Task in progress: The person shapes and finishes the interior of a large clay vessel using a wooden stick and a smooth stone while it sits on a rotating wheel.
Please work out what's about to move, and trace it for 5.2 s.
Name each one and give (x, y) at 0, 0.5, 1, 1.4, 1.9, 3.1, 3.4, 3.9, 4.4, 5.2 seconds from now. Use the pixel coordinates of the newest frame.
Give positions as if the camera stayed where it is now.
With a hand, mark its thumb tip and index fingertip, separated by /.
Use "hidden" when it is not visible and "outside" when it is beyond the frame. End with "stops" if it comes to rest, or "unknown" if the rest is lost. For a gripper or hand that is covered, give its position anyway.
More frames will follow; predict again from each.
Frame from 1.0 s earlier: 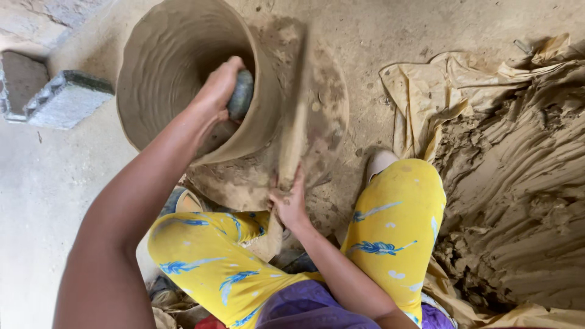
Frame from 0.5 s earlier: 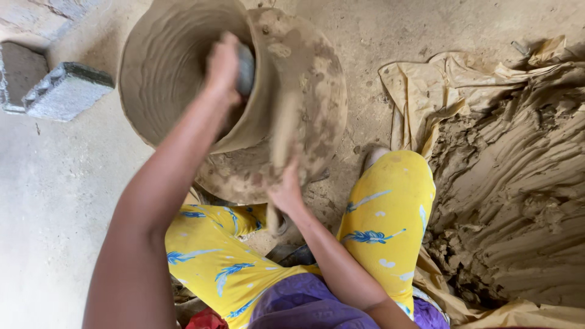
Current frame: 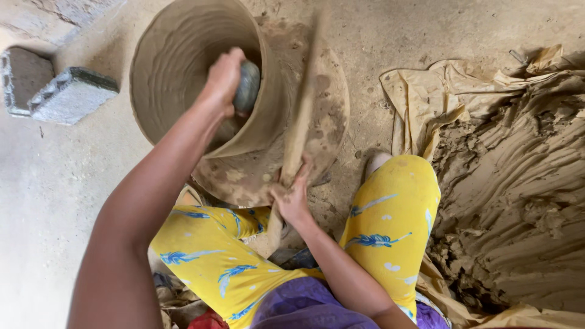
smooth gray-blue stone: (246, 87) (251, 87) (254, 69) (256, 79) (244, 60) (236, 57) (234, 57) (252, 63) (246, 52) (250, 64)
long wooden paddle: (298, 133) (278, 125) (313, 120) (283, 127) (312, 112) (308, 117) (308, 116) (282, 124) (303, 114) (300, 124)
left hand: (240, 51)/(247, 64) (239, 48)/(241, 60) (239, 35)/(240, 51) (240, 39)/(238, 53) (231, 32)/(232, 46) (224, 24)/(228, 32) (223, 25)/(228, 35) (238, 21)/(237, 30) (232, 21)/(231, 32) (233, 23)/(232, 38)
right hand: (278, 179)/(308, 154) (276, 183)/(300, 147) (287, 177)/(313, 136) (282, 178)/(308, 142) (283, 174)/(312, 137) (283, 177)/(303, 137) (281, 177)/(305, 138) (282, 178)/(304, 129) (287, 177)/(307, 133) (289, 178)/(313, 134)

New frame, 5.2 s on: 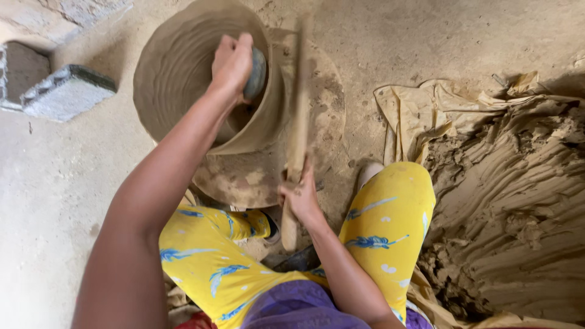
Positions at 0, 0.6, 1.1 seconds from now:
smooth gray-blue stone: (255, 73) (264, 61) (255, 57)
large clay vessel: (208, 77) (207, 79) (205, 90)
left hand: (243, 34)/(240, 47) (253, 24)/(247, 40) (231, 20)/(236, 36)
right hand: (284, 184)/(310, 143) (288, 183)/(315, 139) (297, 183)/(316, 138)

